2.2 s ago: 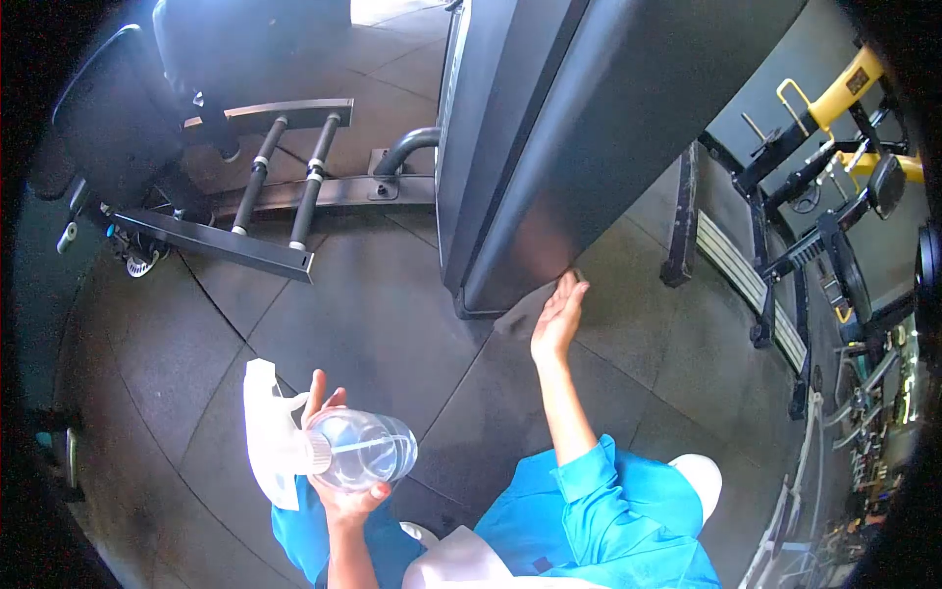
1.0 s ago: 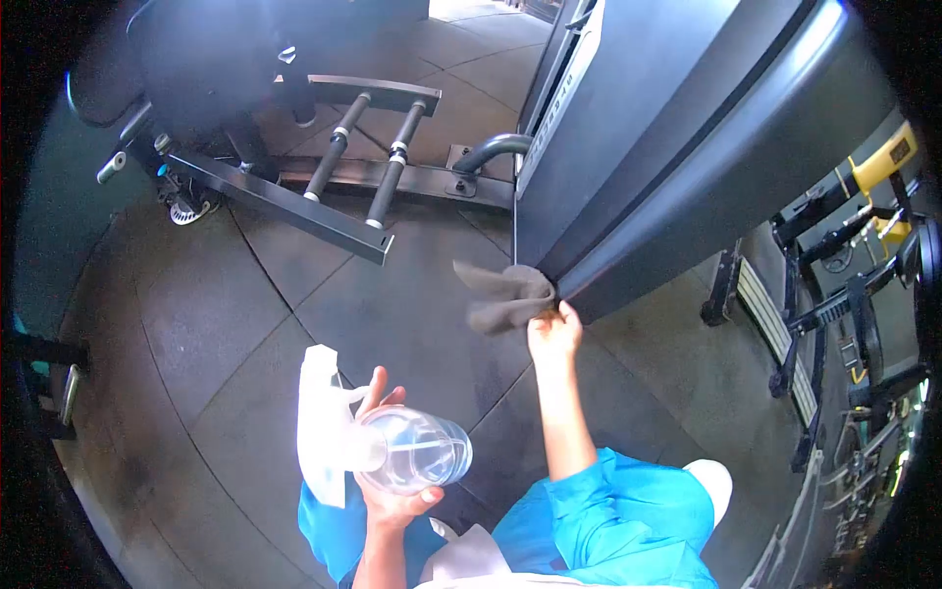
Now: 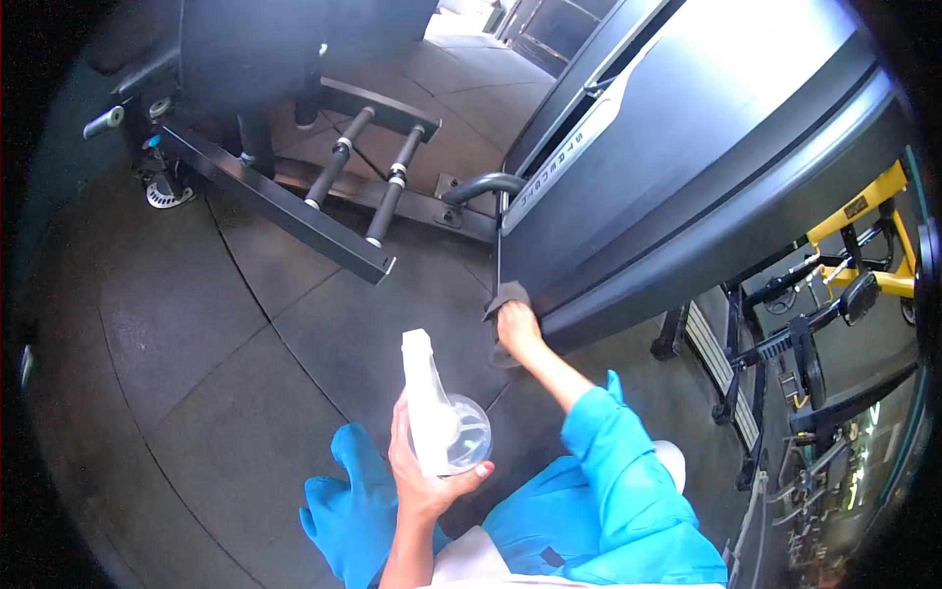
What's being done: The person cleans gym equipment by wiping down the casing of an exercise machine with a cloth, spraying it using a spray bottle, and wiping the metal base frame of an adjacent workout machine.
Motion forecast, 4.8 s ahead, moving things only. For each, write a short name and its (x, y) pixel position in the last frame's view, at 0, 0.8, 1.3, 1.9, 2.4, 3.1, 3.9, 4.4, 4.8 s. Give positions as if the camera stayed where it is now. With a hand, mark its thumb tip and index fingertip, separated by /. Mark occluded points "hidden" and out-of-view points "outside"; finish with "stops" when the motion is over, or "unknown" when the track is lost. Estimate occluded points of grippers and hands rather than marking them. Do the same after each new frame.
clear spray bottle with white trigger: (445, 424) (429, 351) (440, 381) (464, 324) (777, 162) hidden hidden hidden hidden
gray cleaning cloth: (505, 306) (828, 104) (544, 322) hidden hidden hidden hidden hidden hidden
left hand: (493, 463)/(417, 387) (462, 379)/(404, 332) (476, 408)/(416, 359) (506, 401)/(450, 342) unknown
right hand: (506, 320)/(508, 313) (844, 114)/(846, 121) (546, 340)/(542, 336) unknown

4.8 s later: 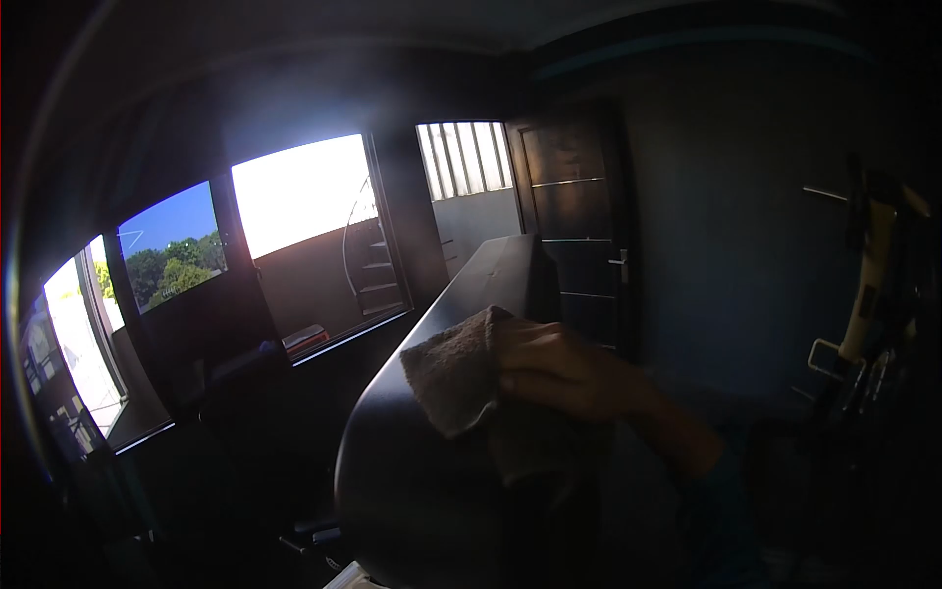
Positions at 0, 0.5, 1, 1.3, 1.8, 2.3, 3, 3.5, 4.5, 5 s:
gray cleaning cloth: (464, 375) (498, 279) (530, 240) (566, 353) (557, 317) (554, 586) (550, 586) outside outside outside
right hand: (496, 365)/(479, 368) (483, 262)/(464, 261) (530, 249)/(521, 245) (549, 336)/(548, 326) (549, 342)/(545, 325) (544, 557)/(536, 537) (537, 567)/(539, 545) outside outside/(747, 582) outside

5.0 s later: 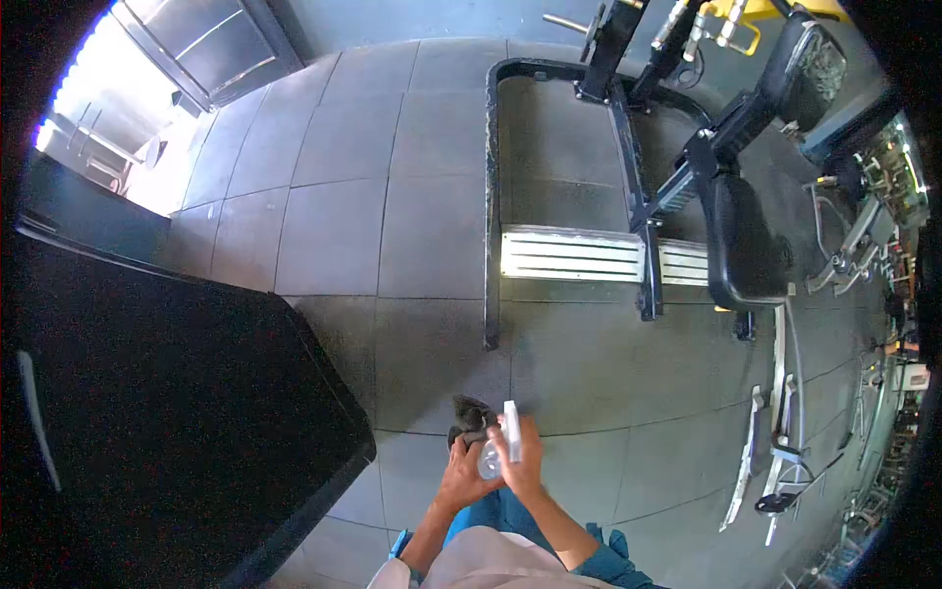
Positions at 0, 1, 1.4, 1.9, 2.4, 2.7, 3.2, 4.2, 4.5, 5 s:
clear spray bottle with white trigger: (499, 446) (514, 344) (514, 296) (497, 214) (481, 150) (471, 123) (435, 128) (388, 220) (377, 299) (381, 334)
gray cleaning cloth: (469, 418) (401, 412) (384, 391) (348, 293) (324, 223) (367, 218) (385, 237) (424, 276) (490, 332) (485, 315)
left hand: (506, 476)/(485, 440) (403, 419)/(403, 430) (372, 391)/(366, 402) (343, 292)/(341, 294) (313, 217)/(315, 227) (367, 208)/(362, 200) (437, 160)/(429, 142) (417, 228)/(399, 221) (409, 303)/(386, 299) (405, 339)/(385, 335)
right hand: (493, 432)/(504, 417) (510, 309)/(514, 317) (507, 255)/(513, 263) (496, 174)/(502, 183) (481, 114)/(489, 119) (471, 99)/(479, 104) (413, 104)/(426, 88) (438, 282)/(441, 276) (495, 335)/(497, 327) (483, 334)/(481, 318)

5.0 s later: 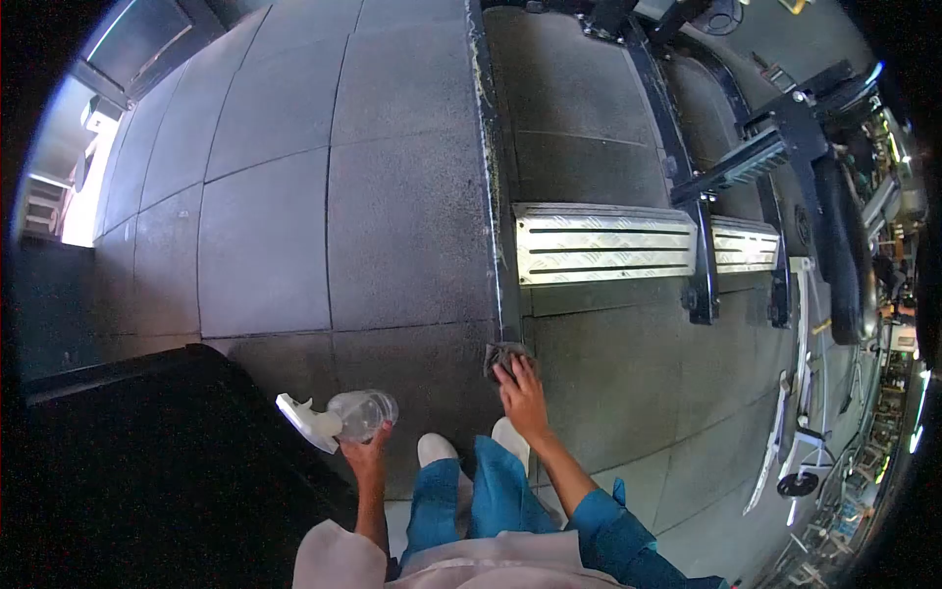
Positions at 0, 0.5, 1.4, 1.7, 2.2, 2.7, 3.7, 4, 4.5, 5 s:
clear spray bottle with white trigger: (346, 417) (353, 353) (429, 272) (431, 274) (433, 275) (433, 277) (431, 276) (430, 274) (428, 272) (369, 245)
gray cleaning cloth: (506, 359) (479, 224) (476, 165) (493, 348) (471, 155) (491, 259) (479, 169) (492, 337) (481, 176) (492, 278)
left hand: (387, 424)/(352, 411) (387, 353)/(359, 341) (448, 288)/(417, 261) (442, 294)/(415, 258) (442, 292)/(418, 260) (444, 294)/(418, 260) (446, 294)/(417, 261) (445, 295)/(414, 261) (447, 283)/(418, 252) (389, 248)/(373, 225)
right hand: (506, 389)/(501, 365) (478, 243)/(470, 224) (477, 182)/(469, 167) (504, 356)/(498, 339) (482, 176)/(474, 161) (497, 278)/(488, 260) (485, 194)/(483, 178) (504, 351)/(495, 339) (480, 200)/(483, 184) (486, 303)/(489, 280)

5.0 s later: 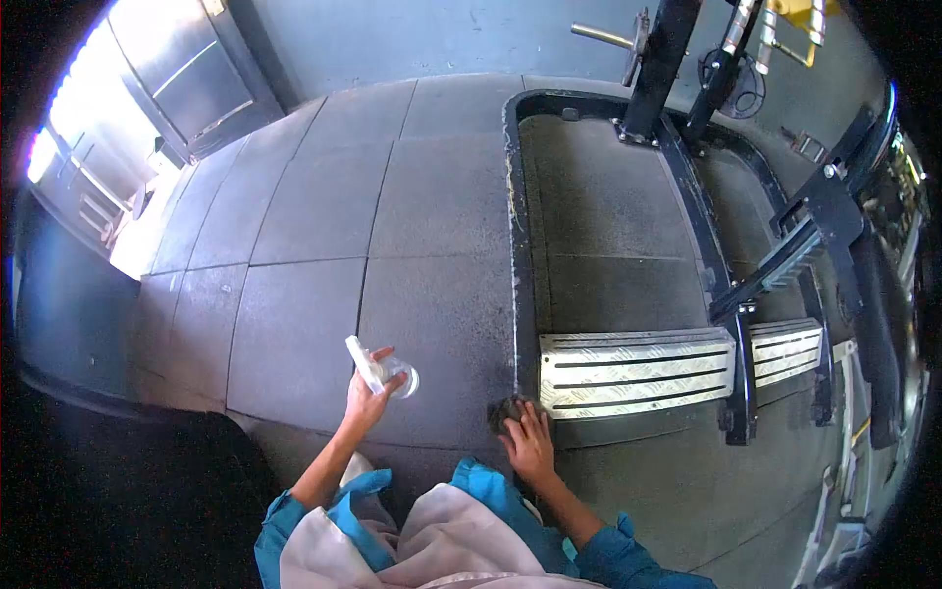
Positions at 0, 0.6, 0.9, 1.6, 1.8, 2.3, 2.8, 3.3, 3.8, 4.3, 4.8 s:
clear spray bottle with white trigger: (384, 373) (390, 315) (390, 301) (360, 246) (349, 238) (350, 228) (365, 210) (384, 195) (412, 217) (428, 231) (466, 262)
gray cleaning cloth: (509, 414) (489, 209) (476, 238) (478, 277) (477, 217) (486, 153) (487, 143) (497, 224) (485, 138) (508, 327) (540, 226)
left hand: (402, 379)/(390, 352) (404, 321)/(396, 300) (404, 308)/(402, 292) (373, 253)/(371, 238) (362, 245)/(359, 231) (357, 234)/(352, 223) (373, 217)/(368, 207) (394, 202)/(392, 194) (426, 224)/(420, 213) (441, 234)/(437, 224) (476, 284)/(476, 264)
right hand: (500, 437)/(506, 416) (499, 233)/(506, 210) (499, 273)/(501, 246) (500, 331)/(505, 297) (500, 260)/(504, 232) (500, 198)/(501, 174) (499, 185)/(500, 166) (509, 283)/(506, 255) (499, 174)/(499, 156) (542, 361)/(543, 342) (457, 280)/(471, 244)

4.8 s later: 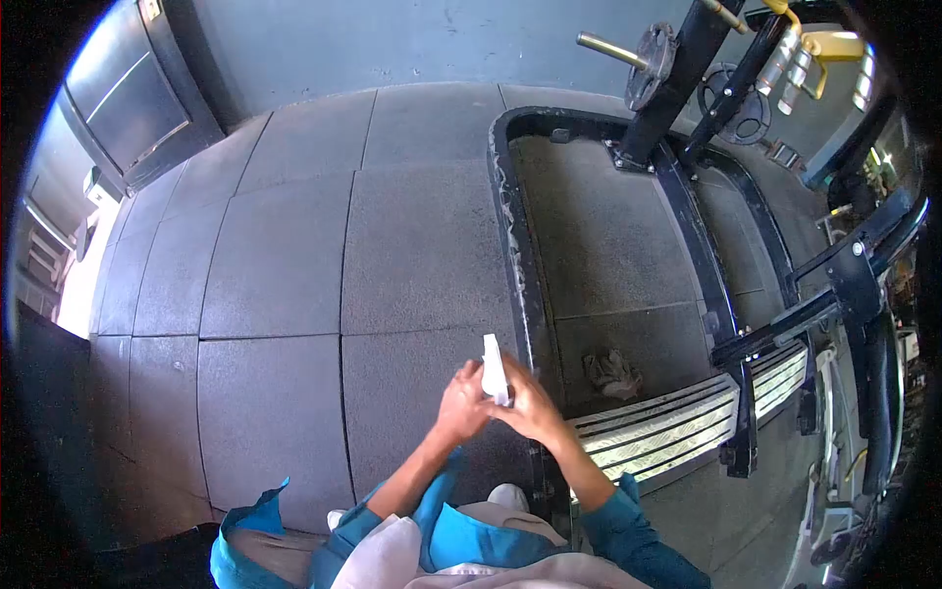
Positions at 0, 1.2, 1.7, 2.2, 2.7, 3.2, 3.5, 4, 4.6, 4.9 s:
clear spray bottle with white trigger: (493, 378) (568, 312) (564, 398) (411, 359) (363, 368) stops
gray cleaning cloth: (611, 374) (611, 374) (611, 374) (603, 372) (538, 327) (508, 266) (494, 200) (490, 129) (490, 152) (505, 281)
left hand: (499, 393)/(495, 366) (447, 350)/(439, 334) (557, 438)/(546, 368) (442, 380)/(398, 357) (395, 371)/(348, 365) (476, 369)/(446, 355) (450, 273)/(423, 260) (461, 274)/(425, 259) (462, 272)/(424, 259) unknown
right hand: (484, 404)/(497, 354) (567, 240)/(561, 251) (569, 369)/(566, 357) (608, 381)/(618, 364) (545, 343)/(555, 317) (518, 296)/(511, 269) (504, 225)/(498, 203) (484, 137)/(480, 127) (489, 201)/(494, 199) (511, 336)/(514, 332)

